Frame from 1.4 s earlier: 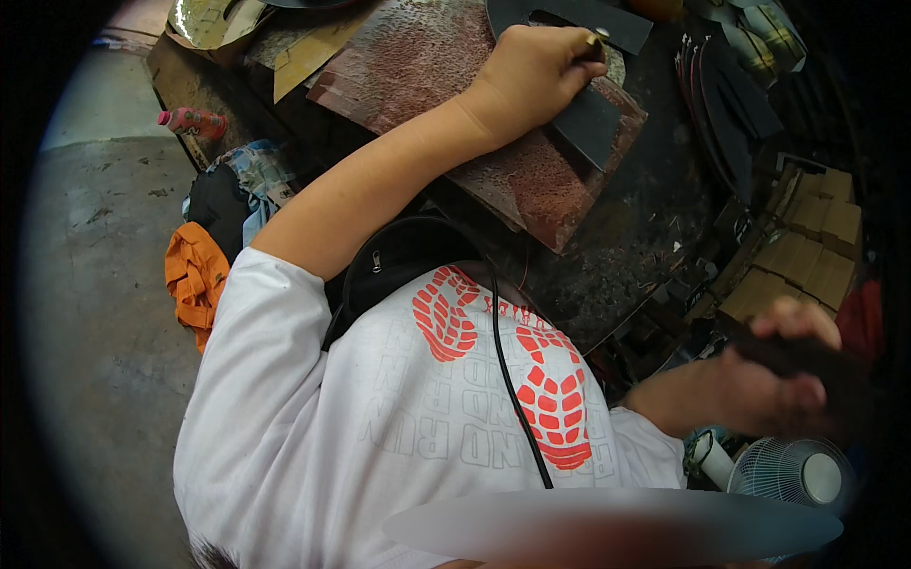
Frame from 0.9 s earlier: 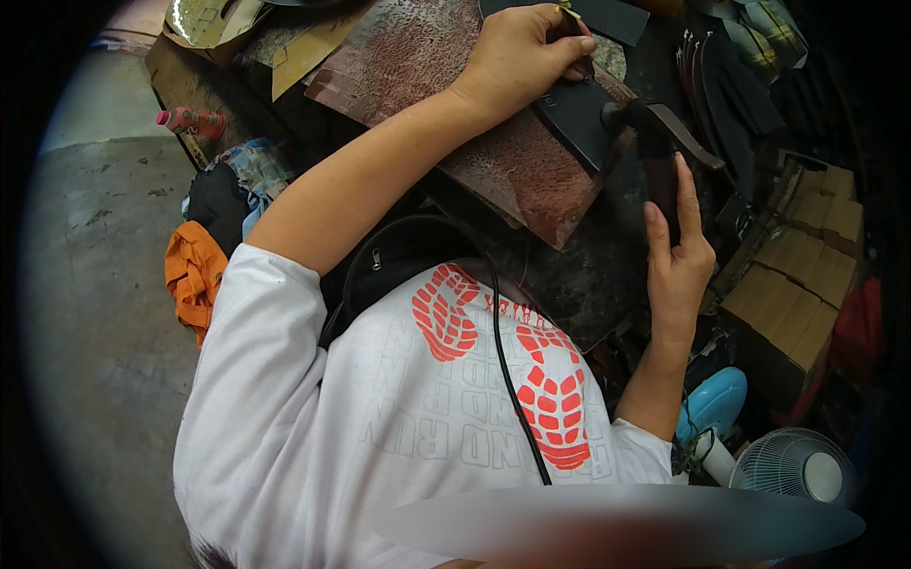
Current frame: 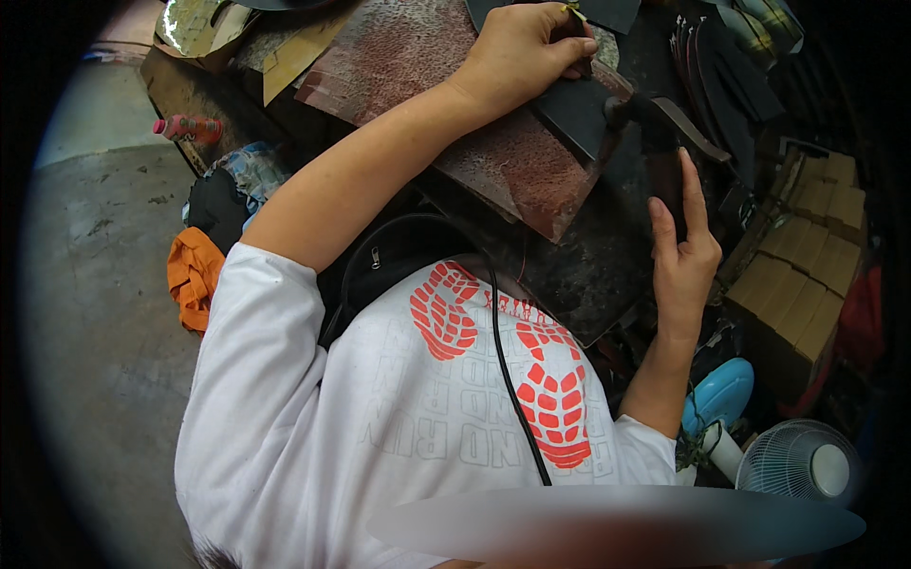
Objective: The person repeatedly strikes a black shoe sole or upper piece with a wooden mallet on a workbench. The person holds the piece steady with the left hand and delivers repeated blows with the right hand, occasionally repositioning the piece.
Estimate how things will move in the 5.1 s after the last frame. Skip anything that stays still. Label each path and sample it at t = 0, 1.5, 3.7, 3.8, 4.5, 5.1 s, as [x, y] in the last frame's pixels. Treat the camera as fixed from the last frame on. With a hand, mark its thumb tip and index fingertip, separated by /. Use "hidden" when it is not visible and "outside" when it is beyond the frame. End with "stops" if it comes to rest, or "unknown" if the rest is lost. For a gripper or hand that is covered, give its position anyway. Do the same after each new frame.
cobbler's hammer with dark wooden handle: [663, 156] [657, 162] [674, 221] stops
small metal punch with yellow top: [579, 28] [593, 34] outside outside outside outside
black U-shaped shoe upper piece: [576, 114] [582, 115] outside outside [726, 108] [726, 108]
left hand: [586, 41]/[578, 47] [604, 53]/[596, 51] outside outside outside outside
right hand: [651, 213]/[680, 167] [653, 210]/[684, 163] [672, 36]/outside [708, 42]/outside outside outside

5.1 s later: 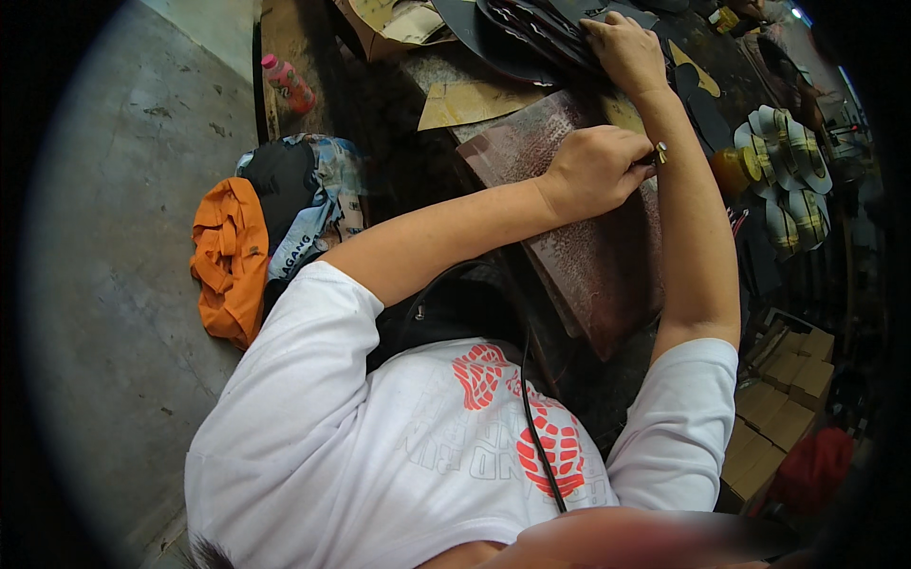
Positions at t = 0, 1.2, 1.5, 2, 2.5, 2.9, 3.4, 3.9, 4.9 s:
cobbler's hammer with dark wooden handle: [671, 358] [671, 358] [671, 358] [671, 358] [671, 358] [662, 339] [713, 321] [679, 286] [680, 292]
small metal punch with yellow top: [653, 156] [643, 149] [603, 94] [622, 136] [625, 143] [635, 154] [665, 154] [633, 161] [635, 166]
black U-shaped shoe upper piece: [576, 26] [676, 18] [703, 128] [645, 237] [639, 255] [649, 265] [647, 264] [632, 247] [632, 249]
left hand: [651, 173]/[644, 155] [644, 166]/[631, 151] [626, 117]/[613, 112] [622, 150]/[611, 143] [625, 159]/[616, 156] [635, 170]/[622, 166] [649, 174]/[640, 171] [640, 173]/[638, 167] [642, 180]/[638, 173]
right hand: [594, 40]/[589, 24] outside [748, 159]/[753, 142] [670, 280]/[686, 249] [673, 289]/[669, 265] [657, 366]/[676, 351] [692, 360]/[713, 340] [663, 308]/[685, 285] [665, 307]/[691, 281]

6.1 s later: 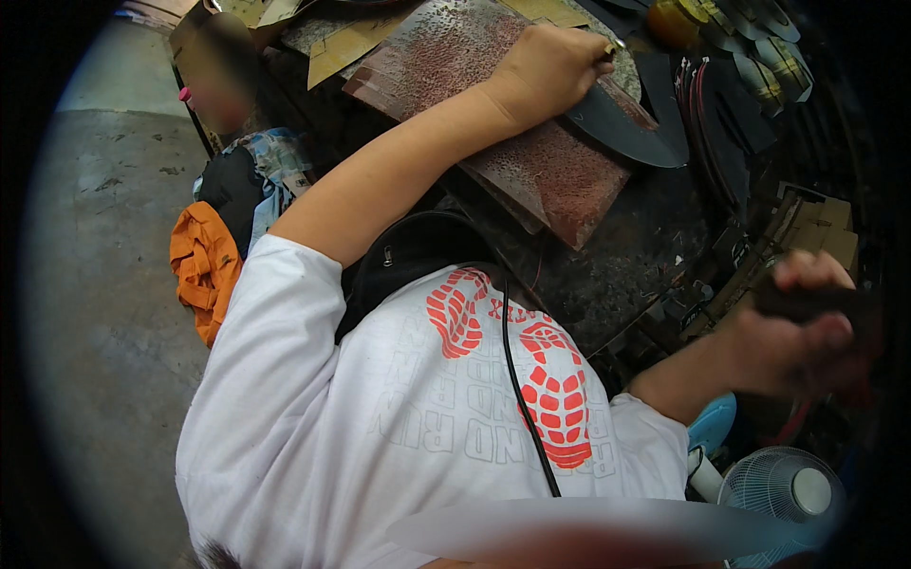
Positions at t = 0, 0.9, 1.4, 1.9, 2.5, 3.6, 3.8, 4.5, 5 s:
cobbler's hammer with dark wooden handle: [840, 306] [724, 152] [675, 161] [822, 294] [677, 167] [822, 268] [743, 180] [674, 169] [819, 280]
small metal punch with yellow top: [611, 50] [580, 35] [577, 39] [593, 44] [589, 44] [601, 50] [646, 95] [593, 50] [646, 88]
black U-shaped shoe upper piece: [623, 135] [618, 127] [607, 125] [623, 130] [610, 128] [629, 134] [639, 137] [613, 126] [639, 133]
left hand: [607, 65]/[595, 56] [592, 49]/[583, 45] [590, 40]/[584, 41] [607, 59]/[596, 52] [602, 54]/[591, 54] [612, 67]/[599, 58] [619, 98]/[625, 86] [607, 58]/[598, 59] [628, 93]/[626, 86]
right hand: [838, 269]/[848, 206] [721, 194]/[753, 158] [672, 192]/[701, 154] [799, 252]/[775, 185] [668, 201]/[695, 163] [796, 266]/[810, 205] [723, 199]/[744, 165] [664, 209]/[691, 172] [755, 228]/[796, 202]

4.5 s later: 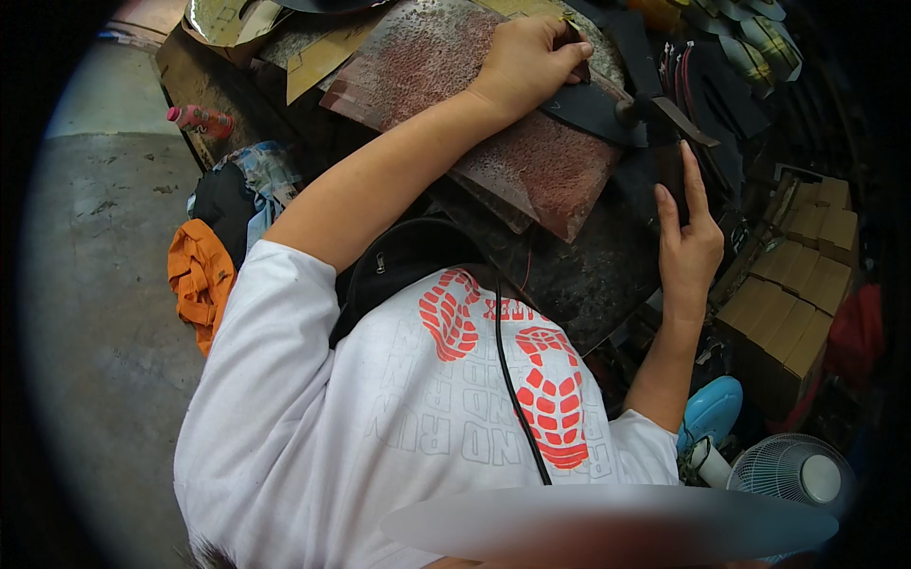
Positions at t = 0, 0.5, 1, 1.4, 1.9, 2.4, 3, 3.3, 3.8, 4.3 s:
cobbler's hammer with dark wooden handle: [666, 156] [822, 262] [664, 153] [834, 343] [667, 157] [819, 255] [666, 156] [675, 97] [674, 135] [645, 163]
small metal punch with yellow top: [575, 40] [631, 75] [585, 40] [618, 53] [587, 43] [635, 75] [522, 37] [518, 8] [512, 18] [559, 12]
black U-shaped shoe upper piece: [601, 117] [628, 122] [601, 116] [627, 121] [603, 118] [633, 123] [591, 109] [580, 81] [579, 107] [571, 105]
left hand: [589, 47]/[581, 49] [613, 81]/[611, 74] [597, 51]/[588, 51] [617, 74]/[609, 63] [599, 53]/[591, 56] [624, 86]/[617, 77] [547, 49]/[546, 45] [527, 16]/[516, 17] [521, 31]/[509, 38] [557, 23]/[549, 18]
right hand: [658, 198]/[684, 158] [753, 212]/[794, 182] [655, 189]/[682, 148] [843, 328]/[839, 236] [662, 190]/[689, 148] [781, 232]/[783, 178] [654, 184]/[675, 147] [653, 120]/[686, 93] [655, 169]/[682, 138] [638, 199]/[660, 161]

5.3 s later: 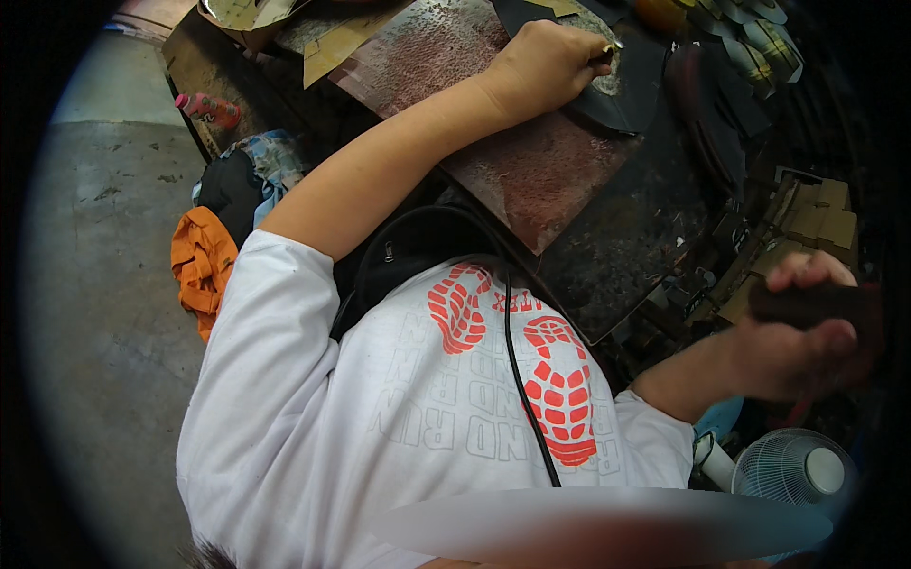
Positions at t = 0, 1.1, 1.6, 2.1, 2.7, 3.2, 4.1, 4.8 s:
cobbler's hammer with dark wooden handle: [833, 306] [694, 130] [666, 158] [687, 151] [816, 286] [698, 144] [653, 164] [706, 141]
small metal punch with yellow top: [608, 51] [619, 71] [586, 48] [603, 54] [606, 56] [583, 33] [577, 29] [585, 57]
black U-shaped shoe upper piece: [618, 111] [623, 114] [600, 113] [619, 114] [623, 114] [618, 111] [587, 123] [606, 117]
left hand: [609, 67]/[599, 55] [616, 84]/[610, 73] [588, 53]/[578, 56] [611, 72]/[604, 62] [613, 75]/[603, 63] [590, 40]/[587, 50] [584, 32]/[581, 40] [593, 74]/[589, 62]
right hand: [840, 309]/[842, 237] [694, 187]/[698, 156] [659, 198]/[684, 157] [671, 198]/[699, 157] [815, 275]/[825, 223] [692, 162]/[694, 149] [645, 199]/[672, 159] [708, 190]/[738, 146]

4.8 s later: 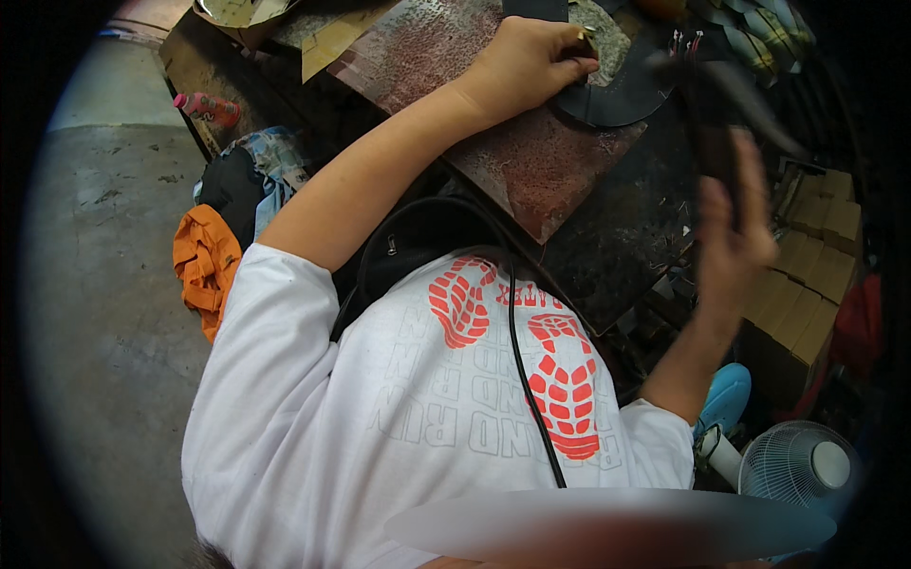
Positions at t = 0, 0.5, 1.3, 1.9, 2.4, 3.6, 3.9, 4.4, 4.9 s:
cobbler's hammer with dark wooden handle: [712, 131] [659, 148] [666, 153] [665, 152] [661, 153] [655, 149] [655, 147] [761, 142] [661, 146]
small metal punch with yellow top: [587, 46] [590, 52] [581, 44] [595, 50] [509, 14] [580, 32] [565, 32] [600, 46] [578, 33]
black U-shaped shoe upper piece: [609, 107] [599, 105] [596, 106] [600, 107] [592, 106] [584, 98] [581, 97] [604, 98] [590, 99]
left hand: [596, 63]/[591, 51] [596, 67]/[585, 57] [594, 57]/[587, 53] [602, 62]/[595, 56] [537, 35]/[537, 32] [587, 50]/[580, 43] [579, 49]/[578, 45] [605, 65]/[597, 54] [595, 45]/[590, 44]
right hand: [714, 181]/[744, 136] [653, 185]/[681, 141] [665, 200]/[687, 162] [659, 193]/[688, 152] [655, 193]/[681, 154] [651, 187]/[675, 145] [651, 184]/[675, 144] [755, 198]/[747, 164] [658, 189]/[685, 144]

